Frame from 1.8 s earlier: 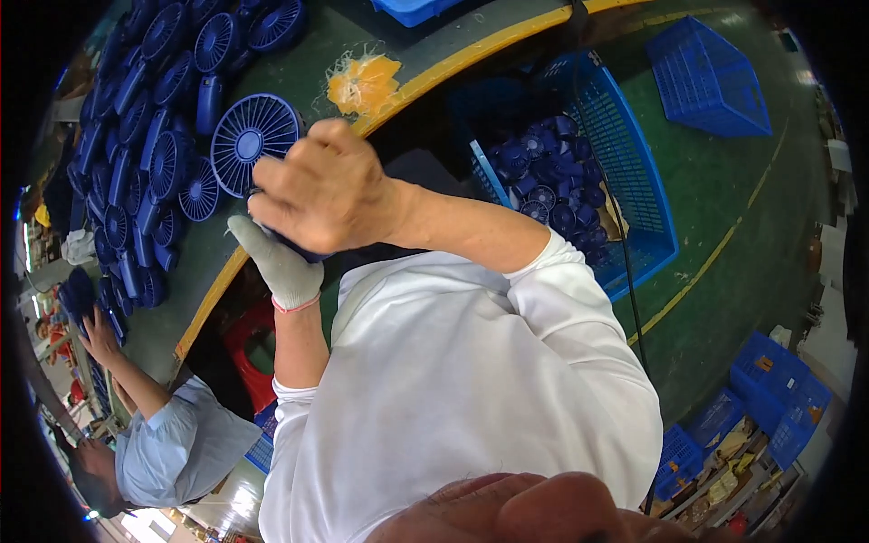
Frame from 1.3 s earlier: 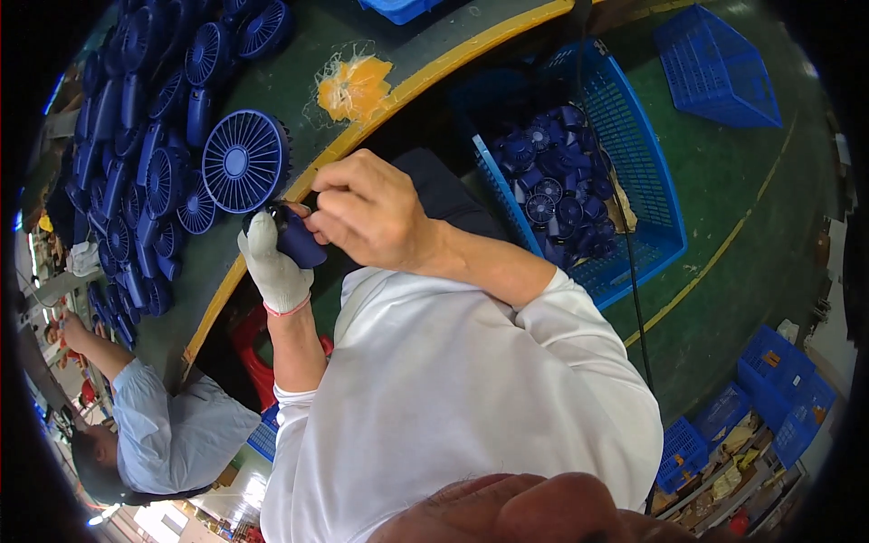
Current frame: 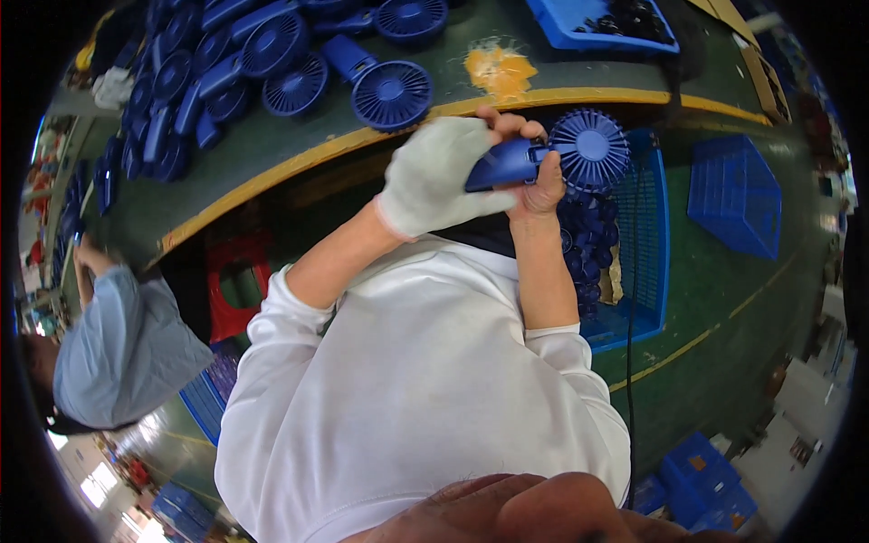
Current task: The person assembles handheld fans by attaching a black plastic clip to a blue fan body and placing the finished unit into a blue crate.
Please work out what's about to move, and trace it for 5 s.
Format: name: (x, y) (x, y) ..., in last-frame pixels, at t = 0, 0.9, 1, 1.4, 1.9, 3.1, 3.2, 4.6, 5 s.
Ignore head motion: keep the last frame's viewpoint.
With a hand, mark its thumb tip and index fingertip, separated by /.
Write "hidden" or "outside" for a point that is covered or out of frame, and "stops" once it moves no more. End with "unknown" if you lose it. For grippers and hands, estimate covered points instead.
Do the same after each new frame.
blue handheld fan: (559, 156) hidden hidden hidden (583, 173) hidden hidden hidden hidden
blue handheld fan: (382, 86) (466, 69) (468, 72) (478, 81) (460, 67) (498, 51) (504, 53) (425, 25) (479, 49)
black plastic clip: hidden hidden hidden hidden hidden hidden hidden (421, 53) (487, 81)
left hand: (493, 196)/(481, 135) (429, 114)/(445, 41) (425, 114)/(445, 44) (441, 126)/(449, 68) (426, 107)/(436, 33) (476, 92)/(456, 53) (482, 97)/(462, 59) (443, 52)/(448, 88) (468, 60)/(486, 102)
right hand: (549, 165)/(520, 132) (556, 133)/(548, 134) (554, 115)/(546, 116) (528, 3)/(520, 3) (603, 164)/(586, 148) (599, 113)/(594, 114) (608, 86)/(606, 85) (468, 74)/(479, 61) (509, 58)/(466, 82)

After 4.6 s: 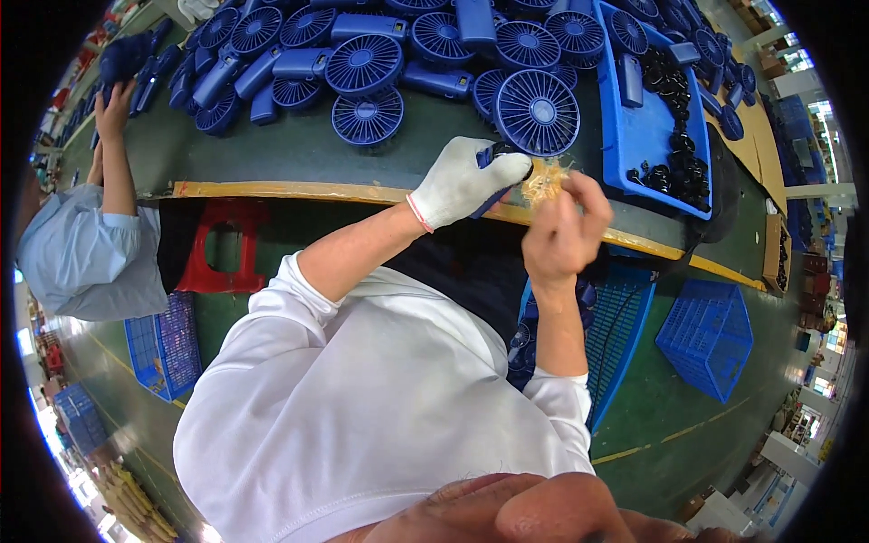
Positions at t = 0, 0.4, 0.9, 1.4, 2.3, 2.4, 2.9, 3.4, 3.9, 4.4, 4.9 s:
blue handheld fan: (523, 133) (551, 177) (584, 247) (559, 303) hidden hidden hidden hidden hidden hidden hidden
blue handheld fan: (478, 90) (478, 90) (478, 90) (514, 99) (533, 195) (524, 196) (535, 163) (550, 134) (556, 148) (586, 210) (601, 279)
black plastic clip: (502, 149) (543, 201) hidden hidden hidden hidden hidden hidden hidden hidden hidden
black plastic clip: hidden hidden hidden hidden hidden hidden (673, 216) (540, 150) (525, 166) hidden hidden
left hand: (523, 161)/(508, 191) (538, 177)/(533, 217) (547, 225)/(539, 224) (502, 124)/(489, 78) (499, 207)/(507, 161) (492, 205)/(493, 159) (518, 175)/(494, 166) (523, 132)/(527, 167) (548, 180)/(528, 194) (549, 179)/(540, 241) (514, 245)/(530, 186)
right hand: (532, 193)/(548, 186) (571, 191)/(524, 192) (549, 239)/(575, 218) (564, 314)/(554, 313) unknown

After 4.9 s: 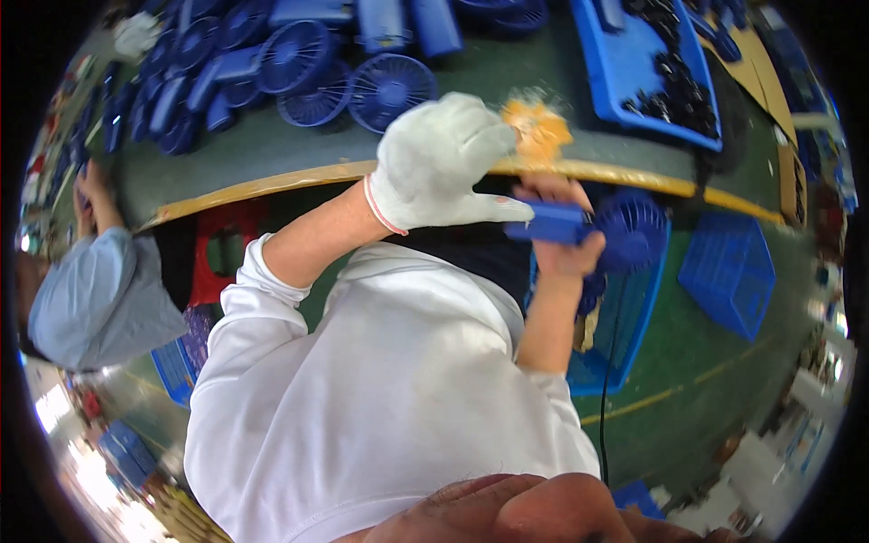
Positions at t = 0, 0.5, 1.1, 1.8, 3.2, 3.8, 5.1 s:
blue handheld fan: (390, 81) (476, 114) (480, 120) (458, 72) (559, 149) (564, 275) hidden
blue handheld fan: hidden outside outside outside outside outside (470, 124)
left hand: (500, 201)/(505, 133) (477, 176)/(486, 99) (461, 152)/(439, 111) (454, 109)/(430, 112) (513, 126)/(522, 190) (443, 29)/(444, 32) (498, 152)/(469, 121)
right hand: (605, 245)/(548, 176) (587, 235)/(578, 240) (639, 49)/(639, 50) (523, 137)/(546, 120) (520, 156)/(534, 127) (562, 274)/(553, 277) (676, 33)/(677, 28)

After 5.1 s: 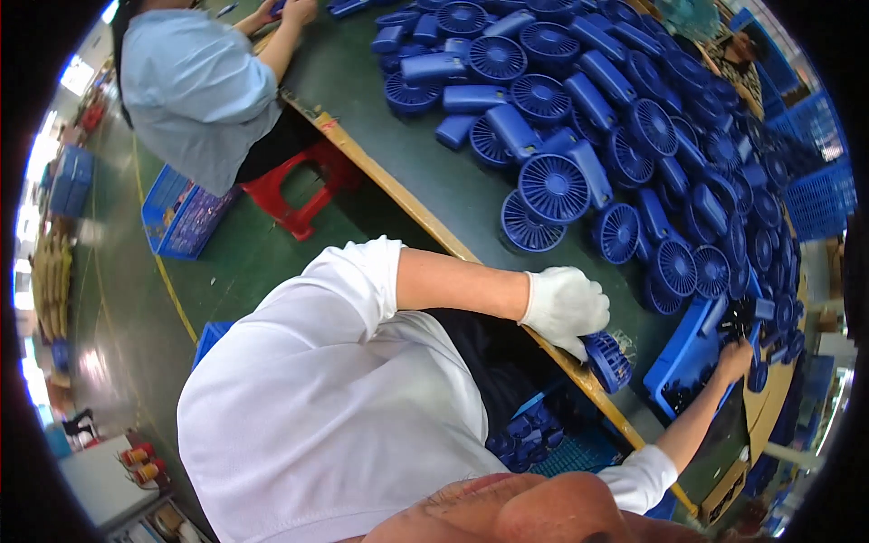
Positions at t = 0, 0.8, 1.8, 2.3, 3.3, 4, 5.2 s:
blue handheld fan: (604, 357) (654, 335) (639, 418) (555, 449) hidden hidden hidden
blue handheld fan: (611, 221) (611, 221) (611, 221) (606, 212) (596, 349) (629, 303) (621, 406)
black plastic clip: (736, 330) (625, 333) hidden hidden hidden hidden hidden
black plastic clip: hidden hidden hidden hidden (730, 334) (613, 373) hidden
left hand: (577, 357)/(581, 323) (618, 325)/(601, 337) (610, 371)/(578, 394) (581, 193)/(601, 175) (567, 349)/(580, 320) (612, 324)/(606, 328) (611, 378)/(586, 397)
right hand: (736, 349)/(739, 346) (615, 336)/(628, 338) (611, 386)/(606, 368) (537, 438)/(534, 436) (725, 340)/(733, 334) (604, 386)/(630, 377) (600, 388)/(614, 376)

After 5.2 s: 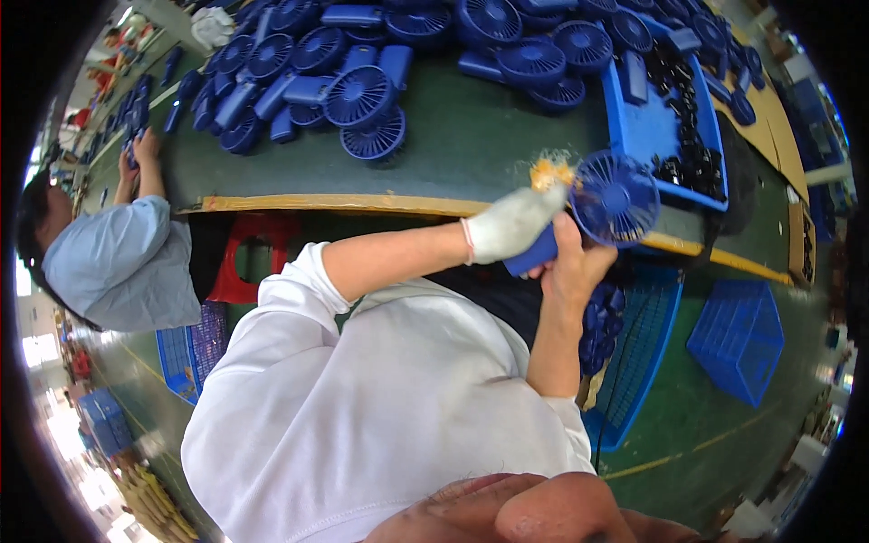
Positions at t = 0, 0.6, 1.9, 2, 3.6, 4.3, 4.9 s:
blue handheld fan: (595, 212) (574, 332) hidden hidden hidden hidden hidden
blue handheld fan: (486, 18) (486, 12) (514, 128) (509, 127) (602, 293) hidden hidden
blue handheld fan: (521, 62) (521, 62) (521, 62) (521, 62) (521, 62) (546, 133) (527, 200)
left hand: (561, 195)/(561, 233) outside (502, 158)/(500, 163) (503, 156)/(512, 161) (529, 96)/(525, 64) (527, 171)/(505, 131) (509, 214)/(493, 180)
right hand: (558, 212)/(570, 193) (578, 333)/(573, 333) (562, 161)/(566, 152) (555, 159)/(559, 151) (583, 291)/(590, 284) (674, 140)/(681, 144) (676, 103)/(687, 94)

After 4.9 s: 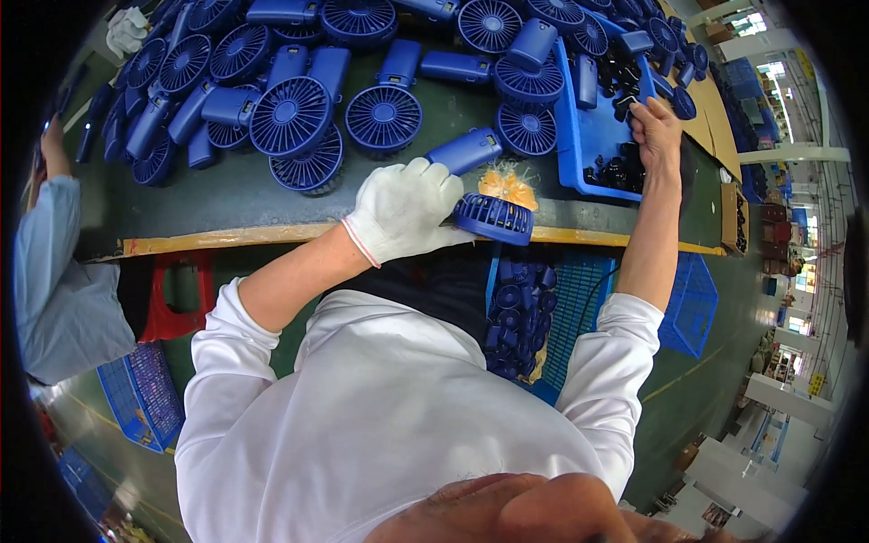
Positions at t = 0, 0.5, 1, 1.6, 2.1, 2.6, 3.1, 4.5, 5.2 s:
blue handheld fan: (481, 216) (473, 168) (499, 164) (522, 211) (553, 296) hidden hidden hidden hidden
blue handheld fan: (506, 134) (506, 134) (506, 134) (506, 134) (506, 134) (518, 135) (510, 212) (547, 236) (580, 274)
black plastic clip: (626, 107) (633, 134) (486, 207) (514, 238) hidden hidden hidden hidden hidden
left hand: (461, 230)/(445, 198) (461, 198)/(432, 192) (497, 220)/(482, 209) (513, 219)/(508, 247) (520, 266)/(508, 247) (515, 156)/(478, 131) (485, 223)/(468, 187) (523, 245)/(523, 255) (513, 303)/(523, 282)
right hand: (626, 106)/(636, 96) (643, 142)/(644, 129) (490, 226)/(502, 204) (543, 220)/(483, 208) (526, 294)/(543, 280) (559, 277)/(550, 280) (582, 158)/(575, 146) (556, 241)/(500, 213) (532, 266)/(543, 229)

